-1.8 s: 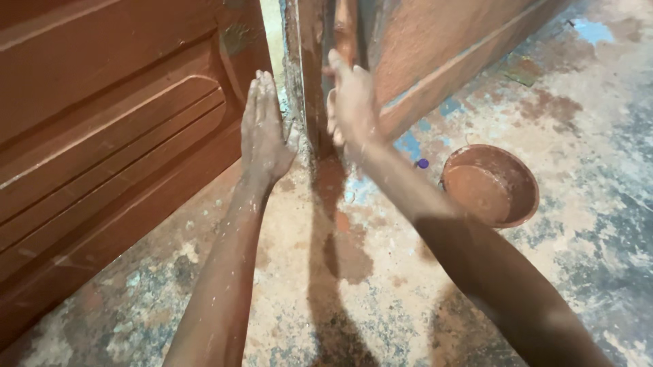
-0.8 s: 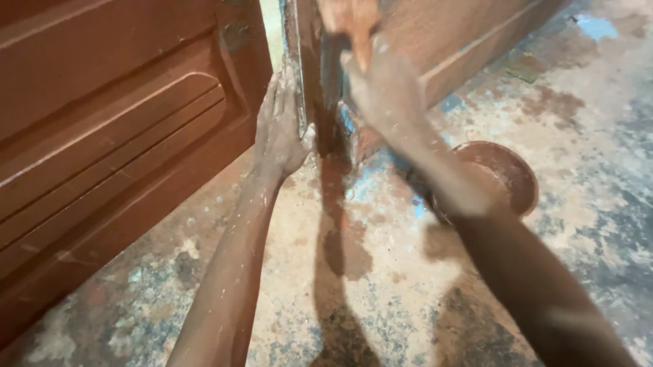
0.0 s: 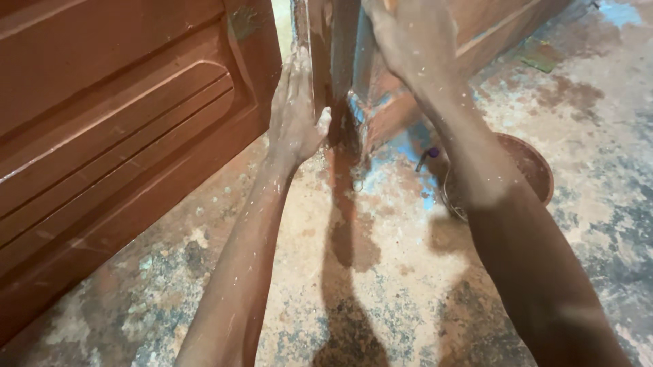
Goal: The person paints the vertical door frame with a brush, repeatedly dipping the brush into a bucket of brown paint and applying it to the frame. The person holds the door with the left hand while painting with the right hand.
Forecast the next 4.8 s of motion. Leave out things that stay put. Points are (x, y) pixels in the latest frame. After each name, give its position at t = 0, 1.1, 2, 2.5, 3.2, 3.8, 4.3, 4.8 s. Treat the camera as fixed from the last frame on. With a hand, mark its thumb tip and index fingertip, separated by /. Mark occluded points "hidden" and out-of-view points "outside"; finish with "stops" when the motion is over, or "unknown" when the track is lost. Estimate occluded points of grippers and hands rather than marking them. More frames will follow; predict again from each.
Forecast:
wide paintbrush with orange handle: hidden (342, 28) (340, 21) (341, 35) (319, 36) (338, 82) (350, 112) outside
left hand: (329, 111)/(300, 55) (317, 119)/(291, 66) (301, 115)/(269, 59) (295, 116)/(266, 59) (279, 113)/(243, 57) (289, 115)/(273, 61) (306, 116)/(280, 52) (309, 121)/(289, 60)
right hand: outside (319, 51)/(362, 23) (330, 30)/outside (327, 63)/(361, 34) (310, 76)/(339, 47) outside (360, 130)/(354, 133) outside

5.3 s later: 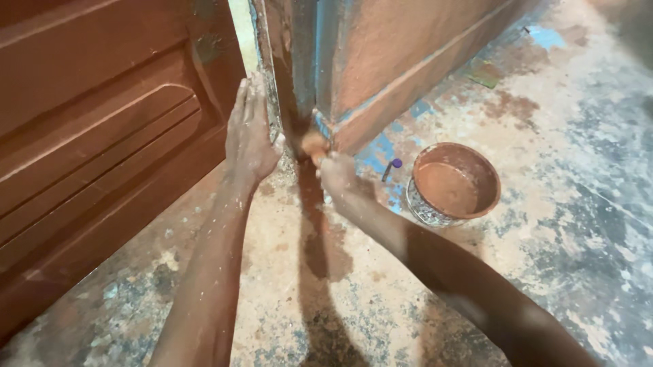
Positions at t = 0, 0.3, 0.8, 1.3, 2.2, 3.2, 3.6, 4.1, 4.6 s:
wide paintbrush with orange handle: (318, 151) (326, 34) (311, 153) (493, 187) (464, 192) (477, 197) (499, 232) (486, 230) (488, 223)
left hand: (284, 138)/(258, 81) (281, 148)/(255, 90) (274, 158)/(245, 97) (299, 267)/(307, 216) (364, 282)/(378, 241) (322, 298)/(329, 265) (279, 285)/(278, 255) (264, 277)/(267, 252) (288, 189)/(281, 143)
right hand: (318, 158)/(316, 161) (339, 57)/(337, 38) (308, 152)/(308, 161) (506, 210)/(502, 195) (466, 202)/(476, 201) (521, 208)/(510, 200) (548, 260)/(534, 245) (514, 245)/(500, 258) (514, 239)/(503, 254)

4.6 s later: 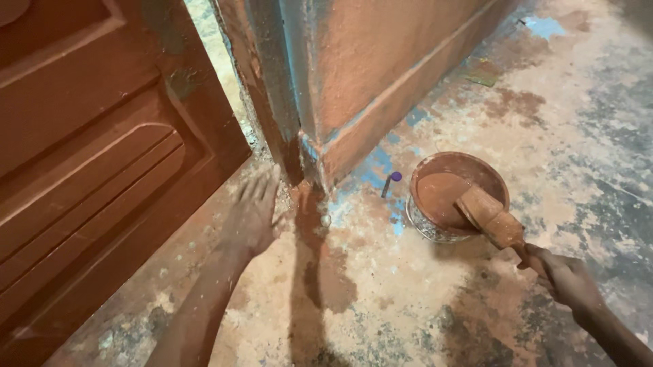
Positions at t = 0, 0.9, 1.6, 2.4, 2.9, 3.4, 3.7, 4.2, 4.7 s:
wide paintbrush with orange handle: (505, 230) (331, 119) (288, 53) (278, 16) (309, 156) (286, 3) (288, 124) (277, 64) (301, 157)
left hand: (285, 217)/(273, 170) (241, 137)/(204, 76) (258, 147)/(208, 88) (274, 159)/(225, 98) (275, 172)/(236, 115) (279, 177)/(244, 123) (274, 181)/(241, 129) (278, 172)/(240, 122) (277, 175)/(249, 119)
right hand: (536, 247)/(526, 263) (368, 145)/(383, 170) (318, 104)/(330, 93) (284, 36)/(301, 4) (319, 170)/(319, 177) outside (306, 156)/(304, 160) (294, 83)/(294, 99) (314, 169)/(312, 177)

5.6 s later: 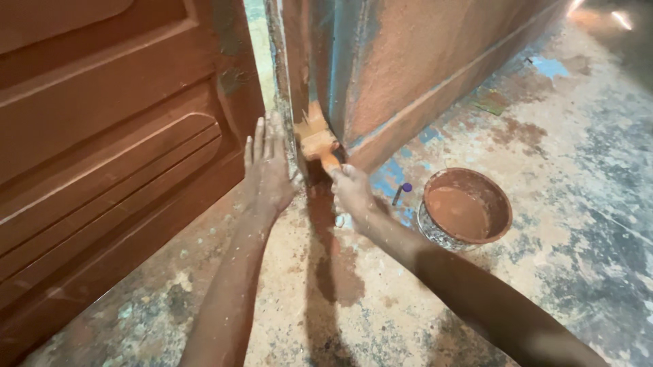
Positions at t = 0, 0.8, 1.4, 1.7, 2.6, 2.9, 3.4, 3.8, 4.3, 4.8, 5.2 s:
wide paintbrush with orange handle: (321, 146) (329, 56) (324, 96) (318, 115) (322, 131) (334, 140) (339, 49) (318, 159) (314, 64) (344, 62) (317, 81)
left hand: (300, 171)/(276, 121) (303, 175)/(275, 128) (307, 182)/(287, 133) (302, 194)/(282, 146) (285, 189)/(272, 144) (285, 190)/(277, 138) (287, 188)/(270, 140) (286, 181)/(276, 129) (290, 162)/(273, 116) (292, 148)/(270, 110) (289, 147)/(265, 107)
right hand: (331, 167)/(333, 176) (347, 91)/(342, 110) (335, 114)/(330, 126) (326, 143)/(321, 151) (331, 154)/(326, 164) (337, 143)/(334, 151) (355, 92)/(348, 97) (321, 165)/(320, 185) (317, 91)/(319, 79) (361, 92)/(363, 73) (316, 128)/(335, 98)

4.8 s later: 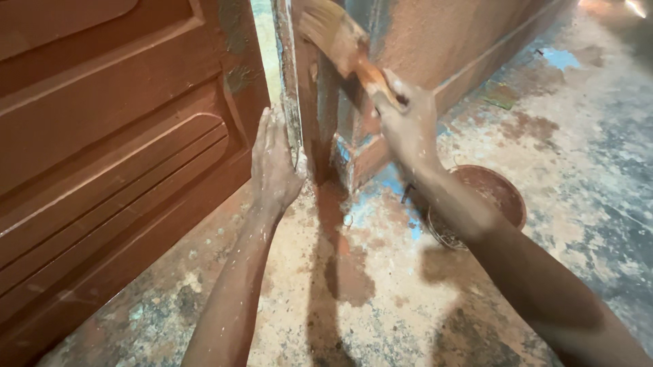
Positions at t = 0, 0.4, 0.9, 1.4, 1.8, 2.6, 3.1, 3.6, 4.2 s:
wide paintbrush with orange handle: (354, 58) (326, 78) (332, 137) (349, 62) (338, 141) (343, 161) (356, 9) (338, 154) outside
right hand: (372, 89)/(374, 69) (325, 126)/(345, 96) (326, 152)/(322, 140) (358, 120)/(364, 87) (344, 158)/(340, 143) (349, 187)/(346, 181) (361, 74)/(366, 41) (343, 176)/(339, 169) (347, 61)/(349, 39)

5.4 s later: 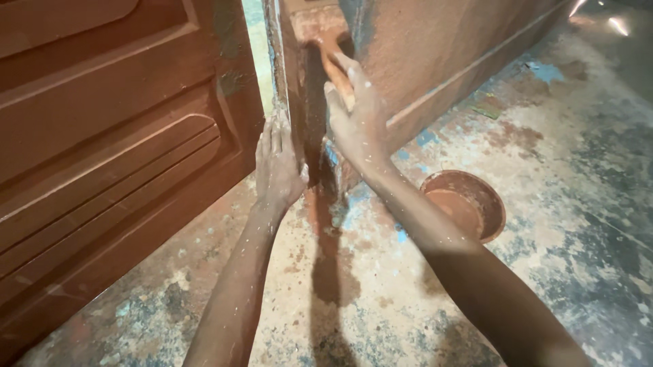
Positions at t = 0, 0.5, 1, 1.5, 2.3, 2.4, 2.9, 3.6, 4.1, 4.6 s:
wide paintbrush with orange handle: (326, 41) (322, 149) (312, 43) (316, 141) (329, 38) (325, 76) (324, 118) (334, 160) (327, 42) (320, 117)
left hand: (299, 162)/(281, 117) (289, 150)/(257, 98) (291, 160)/(269, 124) (291, 158)/(275, 117) (296, 143)/(272, 99) (302, 143)/(279, 96) (291, 141)/(261, 94) (300, 147)/(270, 95) (312, 148)/(265, 102) (314, 162)/(275, 104)
right hand: (331, 87)/(337, 52) (324, 172)/(334, 142) (306, 80)/(327, 44) (322, 170)/(339, 133) (318, 79)/(350, 38) (318, 117)/(338, 81) (309, 120)/(320, 104) (331, 177)/(322, 165) (325, 83)/(338, 46) (319, 135)/(319, 112)

